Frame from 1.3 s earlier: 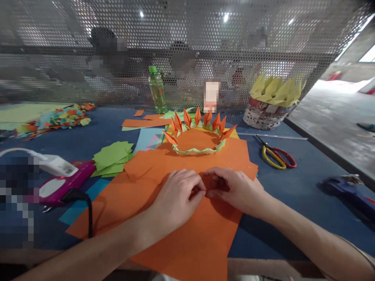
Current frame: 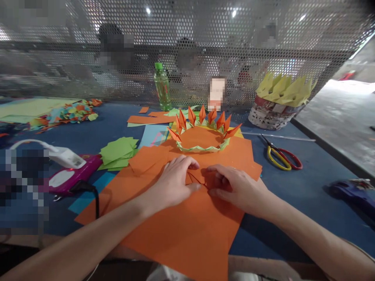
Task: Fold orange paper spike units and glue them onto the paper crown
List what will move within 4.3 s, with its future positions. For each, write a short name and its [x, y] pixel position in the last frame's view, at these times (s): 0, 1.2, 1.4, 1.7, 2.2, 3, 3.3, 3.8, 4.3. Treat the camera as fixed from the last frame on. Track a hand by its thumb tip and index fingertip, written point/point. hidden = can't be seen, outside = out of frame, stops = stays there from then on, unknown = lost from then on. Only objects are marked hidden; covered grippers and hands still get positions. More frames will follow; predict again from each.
folded orange paper spike: [199, 180] [199, 179] [200, 180] [205, 184] [209, 189] [207, 185] stops
left hand: [197, 184]/[197, 171] [197, 184]/[197, 171] [197, 184]/[199, 174] [197, 184]/[202, 173] [200, 206]/[210, 208] [196, 212]/[209, 209] [198, 212]/[211, 203] [204, 218]/[211, 208] [203, 216]/[211, 210]
right hand: [213, 189]/[206, 174] [213, 187]/[206, 178] [215, 180]/[205, 182] [224, 185]/[213, 190] [218, 192]/[215, 195] [215, 192]/[217, 195] [215, 192]/[217, 195] [216, 191]/[217, 196] [212, 195]/[215, 195]

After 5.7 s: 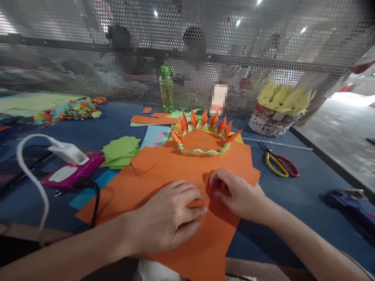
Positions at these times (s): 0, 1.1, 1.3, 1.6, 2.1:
folded orange paper spike: [206, 191] [206, 190] [207, 183] [206, 184] [199, 175]
left hand: [201, 218]/[210, 216] [205, 166]/[206, 164] [208, 175]/[211, 177] [207, 199]/[207, 190] [204, 178]/[195, 178]
right hand: [222, 191]/[216, 189] [208, 186]/[209, 174] [208, 178]/[210, 162] [210, 181]/[209, 164] outside

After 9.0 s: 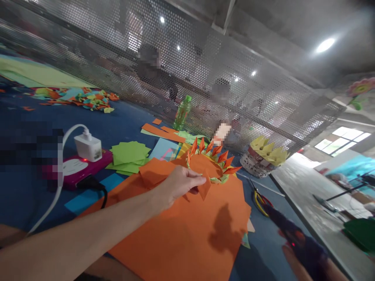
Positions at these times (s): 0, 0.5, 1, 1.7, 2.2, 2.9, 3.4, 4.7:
folded orange paper spike: [204, 187] [198, 160] [194, 150] [197, 154] [221, 187] [240, 219] [220, 222] [219, 231]
green paper crown with orange spikes: [209, 163] [209, 163] [209, 163] [213, 166] [224, 198] [227, 199] stops
left hand: [206, 178]/[204, 181] [199, 155]/[198, 160] [198, 146]/[195, 150] [202, 150]/[197, 155] [222, 188]/[221, 195] [234, 217]/[250, 219] [216, 222]/[218, 229] [209, 228]/[210, 236]

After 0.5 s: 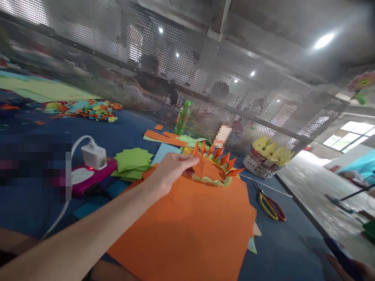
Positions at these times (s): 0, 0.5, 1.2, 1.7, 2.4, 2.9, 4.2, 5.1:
folded orange paper spike: [199, 164] [194, 154] [197, 157] [222, 190] [243, 222] [224, 226] [223, 235] [225, 237]
green paper crown with orange spikes: [212, 166] [212, 166] [215, 168] [226, 200] [230, 201] [231, 202] stops
left hand: [199, 159]/[199, 164] [197, 150]/[195, 154] [201, 153]/[198, 158] [223, 190]/[222, 198] [237, 220]/[254, 221] [219, 226]/[222, 233] [213, 232]/[215, 240] [215, 234]/[217, 242]

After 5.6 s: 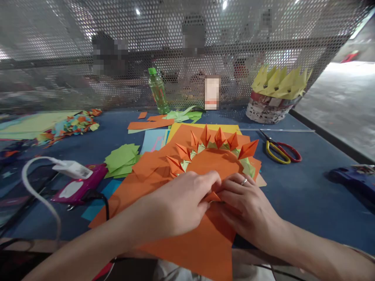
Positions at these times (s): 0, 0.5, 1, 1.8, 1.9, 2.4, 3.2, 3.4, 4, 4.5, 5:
folded orange paper spike: [213, 196] [212, 191] [212, 187] [212, 189] [212, 189] [211, 188] [194, 197] stops
green paper crown with orange spikes: [215, 165] [216, 167] [215, 166] [216, 167] [216, 167] [214, 166] [207, 174] [204, 175] [210, 170] [207, 168] [206, 168]
left hand: [207, 201]/[216, 196] [206, 198]/[218, 199] [205, 193]/[214, 198] [204, 197]/[217, 199] [204, 196]/[218, 197] [207, 195]/[216, 189] [170, 206]/[174, 206] [167, 213]/[172, 211] [163, 216]/[167, 215] [161, 214]/[167, 213] [159, 213]/[165, 212]
right hand: [216, 203]/[219, 210] [214, 205]/[223, 211] [212, 200]/[222, 207] [213, 201]/[221, 208] [213, 200]/[221, 207] [212, 199]/[225, 207] [214, 201]/[218, 202] [210, 205]/[212, 201] [218, 198]/[219, 207] [218, 197]/[208, 201] [204, 198]/[217, 203]

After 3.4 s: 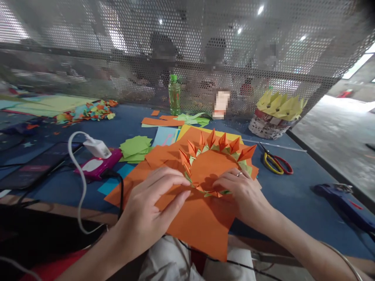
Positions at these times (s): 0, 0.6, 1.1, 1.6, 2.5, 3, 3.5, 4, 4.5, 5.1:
folded orange paper spike: [199, 189] [198, 187] [198, 187] [198, 187] [197, 187] [195, 186] [187, 167] [185, 144] stops
green paper crown with orange spikes: [216, 165] [217, 166] [215, 165] [215, 164] [214, 165] [215, 165] [212, 157] [210, 140] stops
small orange paper square: [158, 156] [158, 156] [158, 156] [158, 156] [158, 156] [158, 156] [158, 156] [158, 156] [158, 156] [166, 158]
left hand: [183, 190]/[189, 187] [178, 193]/[182, 193] [176, 193]/[180, 192] [173, 193]/[178, 193] [169, 195]/[172, 194] [168, 197]/[172, 196] [168, 201]/[172, 201] [162, 203]/[168, 203] [161, 165]/[161, 159] [161, 158]/[161, 159]
right hand: [212, 196]/[215, 193] [220, 192]/[220, 199] [219, 192]/[211, 193] [207, 191]/[218, 196] [205, 194]/[207, 194] [204, 197]/[206, 192] [211, 178]/[215, 183] [201, 152]/[203, 146] [191, 153]/[194, 144] [235, 195]/[224, 188]

